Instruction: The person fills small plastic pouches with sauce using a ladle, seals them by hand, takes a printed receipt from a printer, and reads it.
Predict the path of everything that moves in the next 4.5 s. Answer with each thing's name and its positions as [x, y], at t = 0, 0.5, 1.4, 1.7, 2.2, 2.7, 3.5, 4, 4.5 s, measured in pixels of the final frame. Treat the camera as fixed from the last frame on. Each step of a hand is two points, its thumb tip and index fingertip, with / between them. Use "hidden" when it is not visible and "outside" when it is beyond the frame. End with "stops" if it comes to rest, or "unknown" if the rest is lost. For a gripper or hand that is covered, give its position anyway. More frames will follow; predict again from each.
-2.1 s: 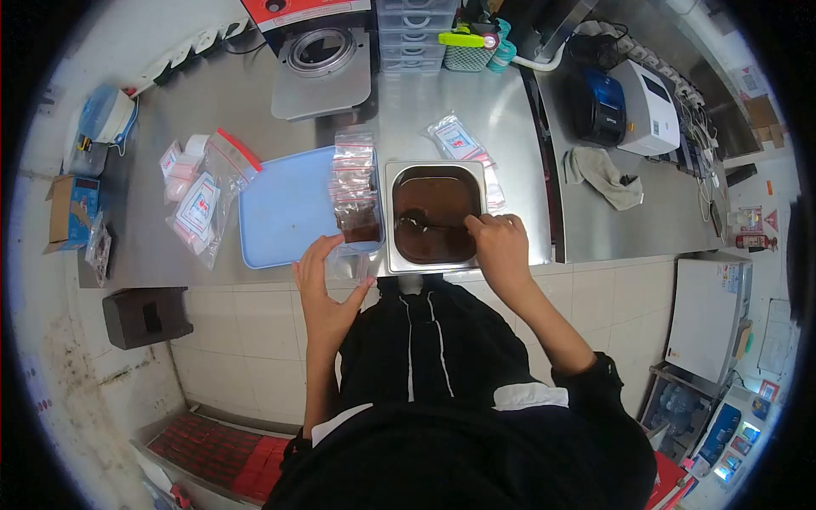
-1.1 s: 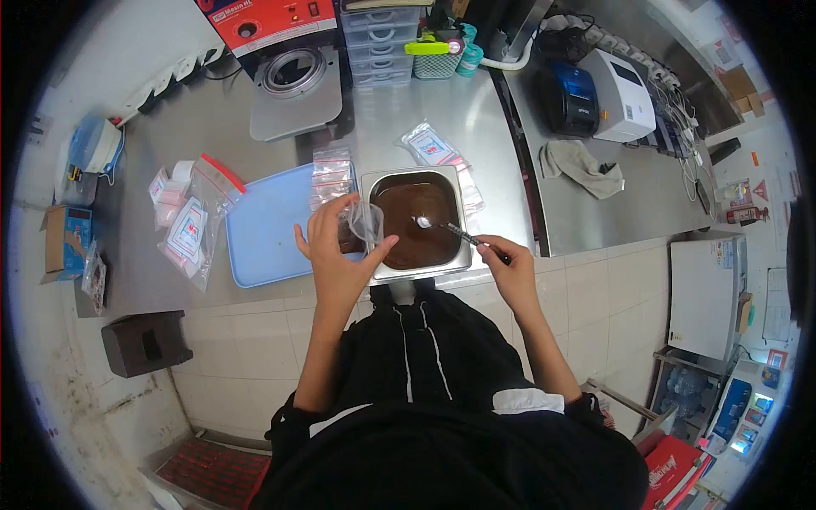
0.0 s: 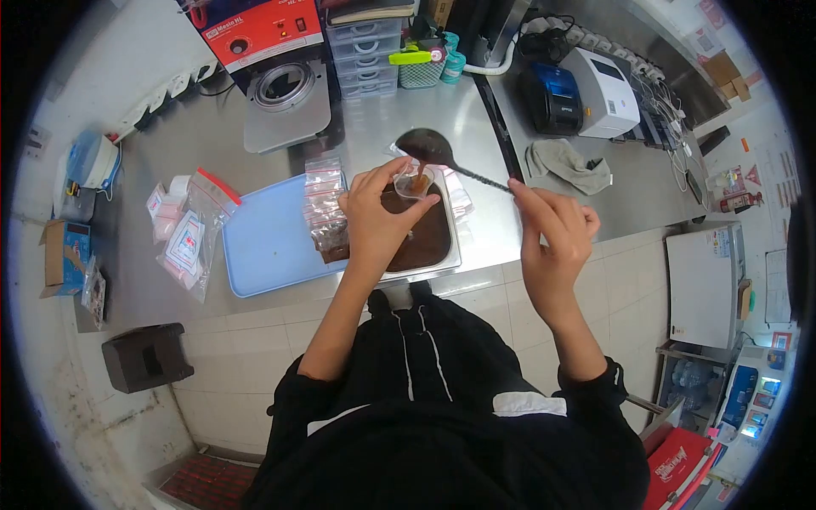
black ladle: [462, 170] [473, 173] [455, 244] stops
small clear zip pouch: [412, 185] [411, 186] [420, 227] [439, 230] [424, 231] [407, 220] [419, 206] [391, 227] [361, 251]
gray cloth: [569, 166] [569, 166] [569, 166] [569, 166] [569, 166] [573, 168] [469, 136] [362, 218] [480, 211]
left hand: [435, 202]/[407, 167] [430, 206]/[404, 165] [402, 212]/[403, 206] [418, 223]/[421, 217] [409, 223]/[406, 218] [386, 206]/[384, 208] [396, 166]/[401, 158] [418, 217]/[418, 214] [330, 189]/[333, 201]
right hand: [524, 209]/[513, 187] [501, 210]/[497, 195] [446, 228]/[451, 233] [440, 227]/[449, 219] [441, 242]/[447, 233] [546, 158]/[564, 149] [518, 197]/[511, 145] [399, 272]/[389, 246] [557, 183]/[510, 161]

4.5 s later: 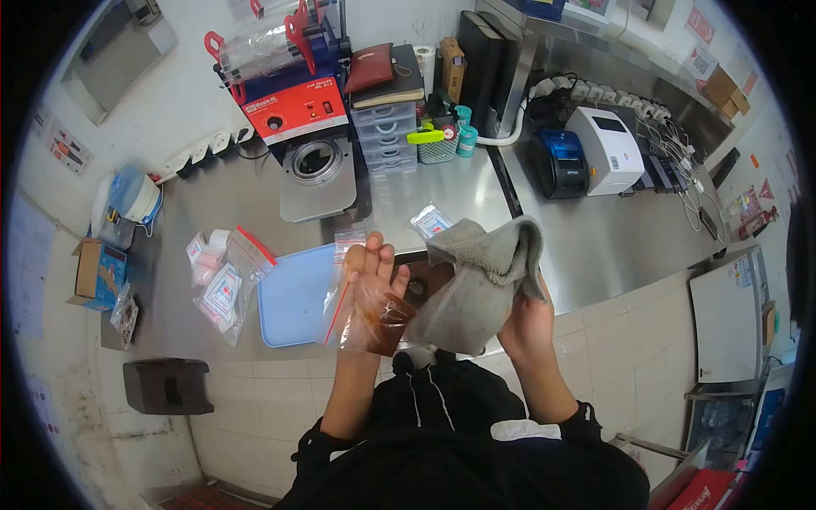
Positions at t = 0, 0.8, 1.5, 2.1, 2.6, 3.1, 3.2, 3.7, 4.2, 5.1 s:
small clear zip pouch: [370, 316] [362, 337] [342, 324] [327, 315] [395, 313] [357, 348] [325, 340] [325, 263] [324, 254] [319, 259]
gray cloth: [478, 283] [452, 275] [397, 313] [539, 252] [532, 249] stops
left hand: [347, 269]/[350, 277] [331, 285]/[348, 298] [388, 316]/[380, 286] [285, 277]/[294, 286] [385, 290]/[386, 292] [330, 337]/[337, 340] [295, 334]/[304, 333] [311, 245]/[312, 249] [313, 249]/[299, 243] [436, 320]/[427, 297]
right hand: [535, 256]/[496, 241] [504, 262]/[448, 246] [392, 321]/[410, 284] [565, 231]/[581, 218] [401, 310]/[405, 289] [426, 337]/[426, 335] [455, 311]/[457, 310] [503, 311]/[502, 318] [505, 286]/[503, 283] [426, 330]/[438, 289]

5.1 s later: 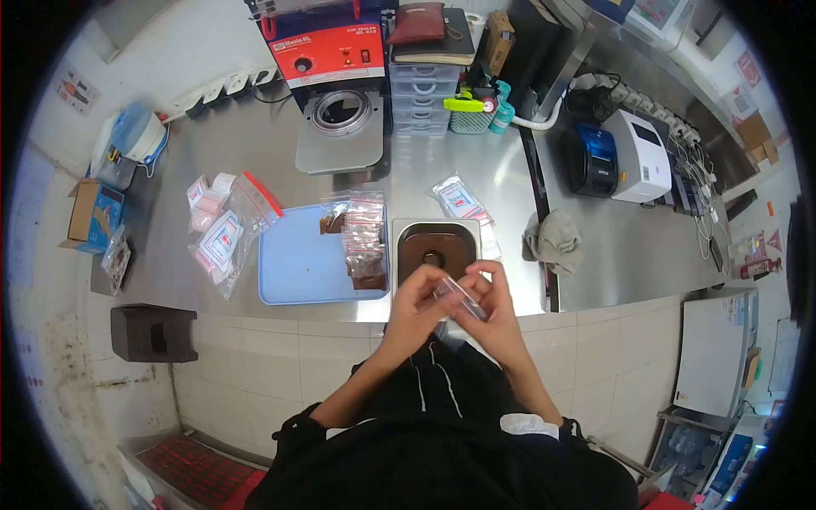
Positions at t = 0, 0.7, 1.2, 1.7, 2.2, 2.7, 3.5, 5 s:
black ladle: [440, 268] [440, 268] [440, 268] [440, 268] [440, 268] [440, 268] [451, 289] [478, 267]
small clear zip pouch: [459, 301] [412, 291] [435, 290] [438, 290] [435, 280] [435, 326] [346, 302] [371, 272]
left hand: [461, 304]/[454, 278] [393, 280]/[378, 268] [425, 306]/[427, 314] [426, 301]/[418, 308] [423, 315]/[416, 321] [455, 344]/[445, 304] [374, 311]/[327, 274] [394, 287]/[362, 253]
right hand: [450, 313]/[468, 271] [436, 311]/[433, 308] [428, 314]/[429, 315] [426, 311]/[436, 315] [436, 316]/[442, 319] [448, 322]/[460, 297] [476, 309]/[487, 303] [503, 291]/[500, 275]

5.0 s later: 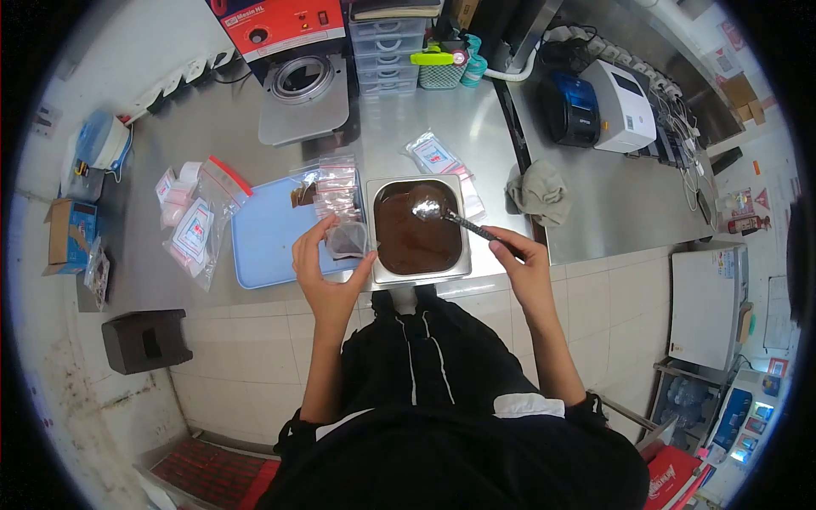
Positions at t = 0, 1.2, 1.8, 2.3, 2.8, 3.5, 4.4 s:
black ladle: [462, 222] [466, 237] [486, 185] [487, 183] [493, 177] hidden [411, 232]
small clear zip pouch: [345, 238] [375, 229] [436, 199] [439, 191] [428, 194] [430, 220] [346, 255]
left hand: [372, 252]/[333, 219] [397, 237]/[366, 201] [446, 216]/[420, 174] [446, 209]/[414, 157] [443, 209]/[411, 157] [452, 241]/[419, 187] [331, 239]/[331, 233]
right hand: [491, 246]/[486, 229] [492, 261]/[490, 250] [530, 222]/[525, 200] [552, 227]/[539, 203] [518, 213]/[519, 192] [429, 234]/[445, 211] [398, 258]/[411, 254]

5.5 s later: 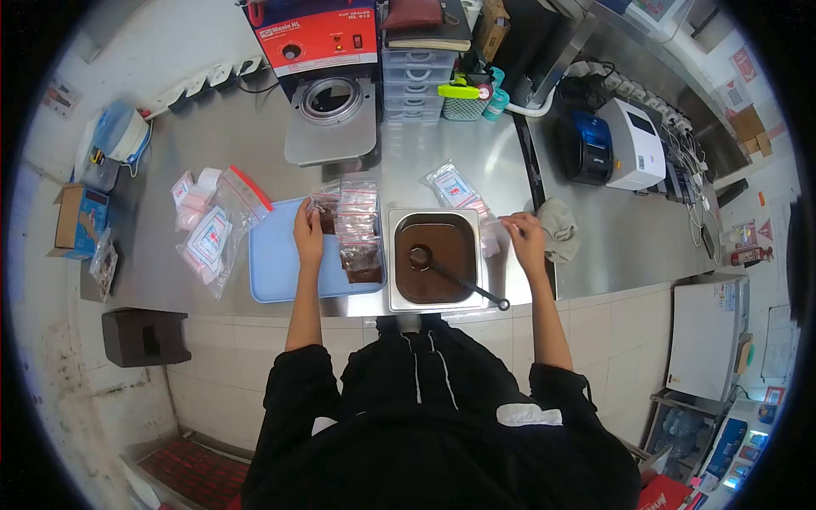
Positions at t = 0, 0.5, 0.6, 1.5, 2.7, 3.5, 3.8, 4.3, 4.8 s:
small clear zip pouch: [493, 233] [516, 212] [447, 242] [457, 278] [457, 277] [404, 286] [392, 295] [437, 298] [439, 309]
left hand: [314, 209]/[309, 197] [345, 219]/[336, 205] [405, 255]/[419, 246] [321, 201]/[313, 206] [317, 195]/[313, 198] [396, 272]/[404, 264] [373, 282]/[364, 279] [429, 326]/[415, 329] [426, 315]/[432, 330]
right hand: [504, 223]/[505, 219] [518, 232]/[520, 223] [456, 267]/[459, 260] [483, 281]/[480, 281] [475, 279]/[474, 279] [420, 292]/[424, 285] [406, 312]/[399, 307] [424, 332]/[427, 334] [439, 318]/[439, 329]

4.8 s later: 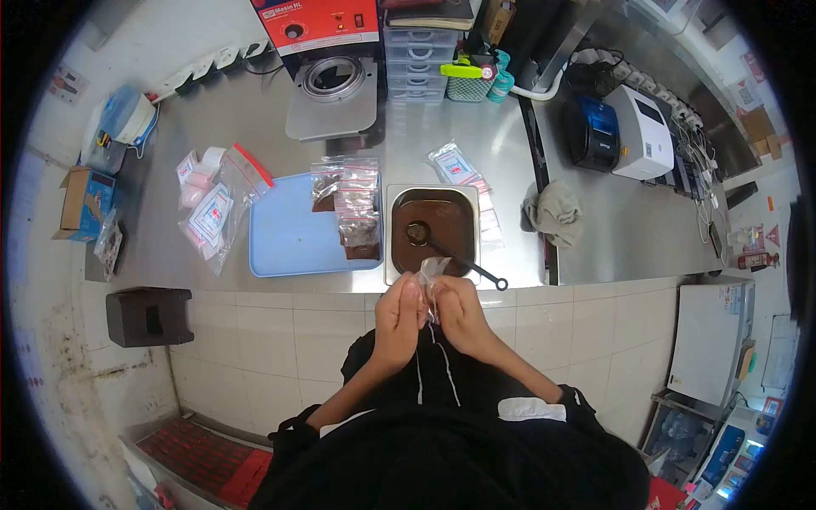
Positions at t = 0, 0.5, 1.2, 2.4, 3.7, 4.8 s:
black ladle: [451, 255] [451, 255] [445, 250] [471, 246] [478, 219] hidden
small clear zip pouch: [430, 280] [428, 285] [328, 289] [373, 247] [428, 219] [442, 226]
left hand: [416, 286]/[422, 302] [430, 311]/[433, 286] [302, 293]/[315, 258] [391, 264]/[363, 221] [450, 225]/[428, 179] [431, 228]/[415, 197]
right hand: [429, 290]/[429, 302] [440, 289]/[457, 273] [465, 265]/[469, 254] [491, 263]/[492, 253] [531, 248]/[524, 232] [449, 238]/[461, 228]

